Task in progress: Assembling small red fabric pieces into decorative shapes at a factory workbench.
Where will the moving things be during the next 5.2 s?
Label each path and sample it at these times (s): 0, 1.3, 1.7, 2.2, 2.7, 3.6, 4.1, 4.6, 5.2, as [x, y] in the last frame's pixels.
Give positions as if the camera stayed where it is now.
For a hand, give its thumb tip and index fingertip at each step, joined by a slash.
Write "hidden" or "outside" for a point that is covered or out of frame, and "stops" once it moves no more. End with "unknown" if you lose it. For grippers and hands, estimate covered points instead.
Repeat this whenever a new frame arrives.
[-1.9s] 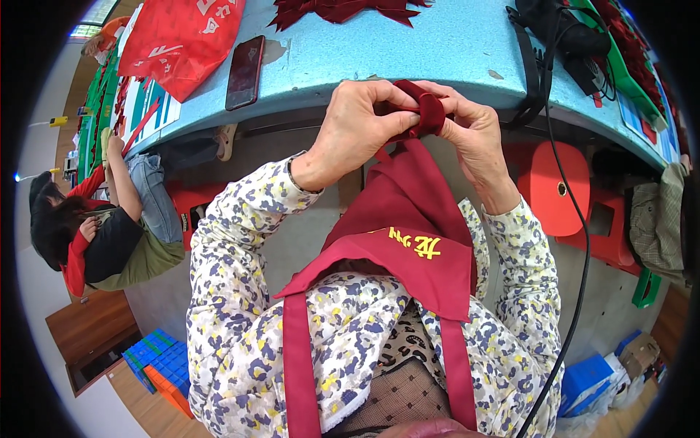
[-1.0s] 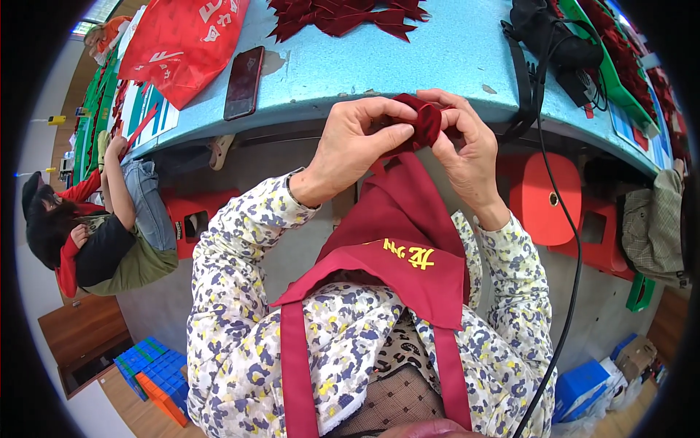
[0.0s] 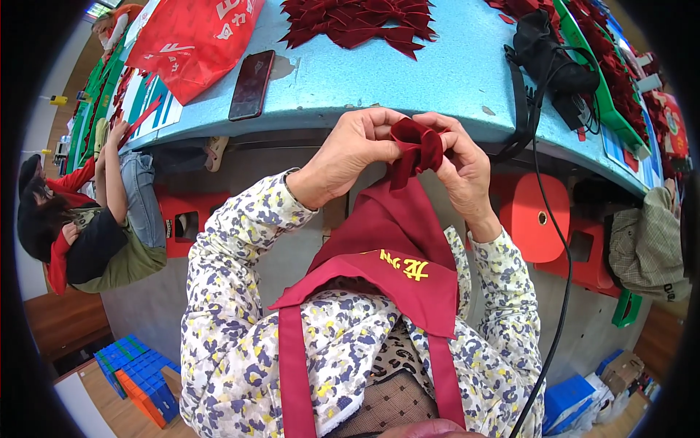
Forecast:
dark red velvet ribbon bow: [418, 146] [436, 131] [444, 123] [447, 124] [436, 124] [418, 137] [421, 136] [414, 129] [475, 130]
left hand: [404, 145]/[415, 128] [423, 129]/[429, 121] [432, 123]/[436, 113] [432, 127]/[438, 116] [419, 123]/[425, 112] [403, 134]/[408, 127] [414, 139]/[417, 136] [406, 138]/[411, 132] [456, 127]/[459, 121]
right hand: [427, 155]/[429, 154] [472, 134]/[478, 134] [474, 129]/[474, 130] [483, 123]/[482, 123] [467, 124]/[465, 127] [419, 172]/[415, 156] [438, 146]/[442, 137] [426, 142]/[427, 134] [513, 137]/[513, 135]

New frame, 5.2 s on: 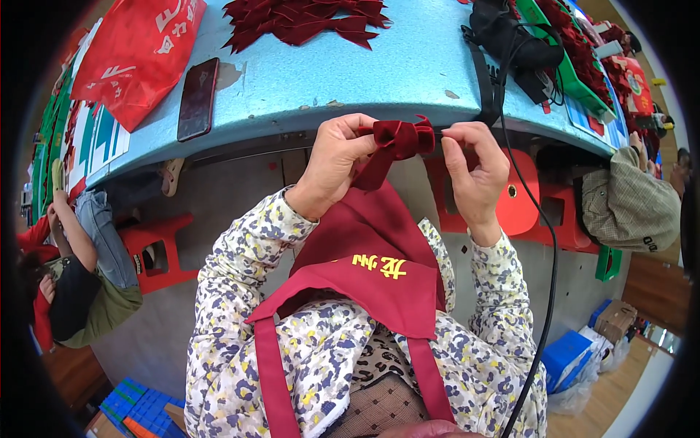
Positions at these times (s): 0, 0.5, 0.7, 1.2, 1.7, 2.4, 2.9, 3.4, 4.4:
dark red velvet ribbon bow: [402, 139] [415, 137] [413, 139] [403, 140] [404, 142] [385, 155] [387, 154] [393, 154] [422, 143]
left hand: [382, 139]/[386, 130] [398, 133]/[401, 124] [395, 134]/[399, 126] [387, 137]/[392, 132] [385, 141]/[391, 135] [380, 155]/[383, 150] [373, 152]/[378, 148] [379, 153]/[383, 148] [417, 141]/[421, 135]
right hand: [447, 140]/[447, 137] [445, 140]/[444, 145] [455, 134]/[459, 132] [439, 144]/[441, 138] [440, 153]/[446, 138] [402, 165]/[399, 156] [395, 178]/[393, 169] [388, 186]/[376, 176] [439, 149]/[444, 140]

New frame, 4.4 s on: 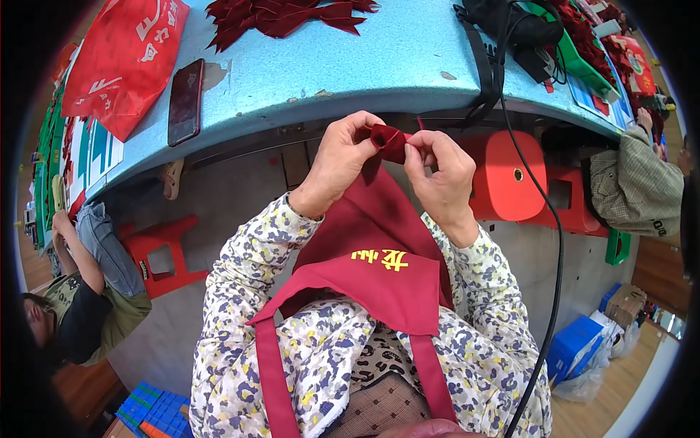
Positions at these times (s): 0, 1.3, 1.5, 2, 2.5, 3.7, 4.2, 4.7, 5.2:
dark red velvet ribbon bow: [390, 143] [389, 141] [396, 146] [393, 149] [393, 154] [379, 154] [408, 190] [403, 199] [392, 201]
left hand: [386, 141]/[390, 134] [372, 138]/[373, 131] [378, 142]/[381, 132] [373, 142]/[378, 134] [376, 143]/[383, 139] [360, 144]/[367, 138] [387, 179]/[394, 173] [393, 191]/[398, 184] [382, 197]/[383, 184]
right hand: [411, 148]/[415, 137] [412, 154]/[412, 153] [415, 157]/[418, 157] [423, 162]/[428, 160] [434, 141]/[434, 133] [413, 160]/[411, 153] [439, 195]/[446, 194] [433, 201]/[434, 197] [419, 199]/[418, 194]

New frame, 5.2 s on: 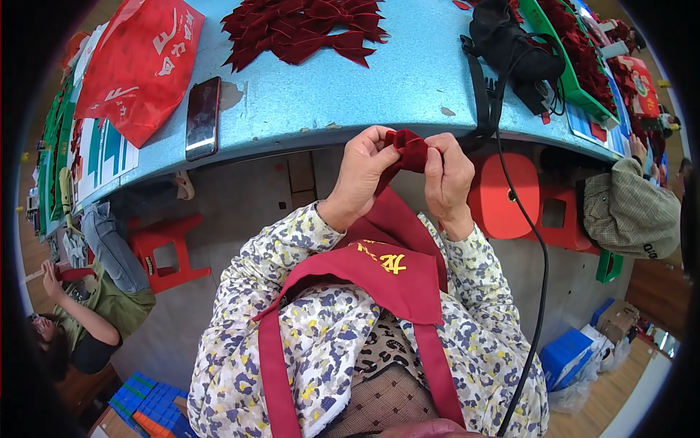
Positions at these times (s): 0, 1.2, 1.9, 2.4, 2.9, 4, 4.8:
dark red velvet ribbon bow: [408, 151] [408, 167] [413, 163] [427, 163] [430, 164] [424, 159] [422, 156]
left hand: [400, 147]/[400, 138] [395, 154]/[396, 152] [400, 149]/[399, 147] [416, 155]/[410, 151] [417, 153]/[409, 147] [412, 150]/[413, 141] [412, 150]/[413, 139]
right hand: [431, 148]/[429, 146] [427, 159]/[432, 153] [436, 152]/[433, 151] [447, 148]/[438, 151] [440, 148]/[434, 141] stops

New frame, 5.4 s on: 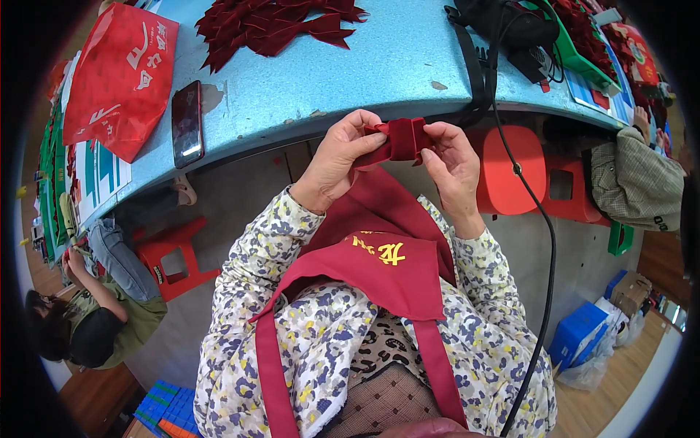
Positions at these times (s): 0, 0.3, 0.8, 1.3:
dark red velvet ribbon bow: [402, 139] [398, 138] [397, 147] [385, 158]
left hand: [382, 134]/[380, 127] [377, 135]/[375, 127] [382, 144]/[377, 133] [377, 154]/[372, 140]
right hand: [424, 152]/[428, 125] [421, 151]/[423, 125] [418, 150]/[424, 128] [401, 158]/[399, 142]

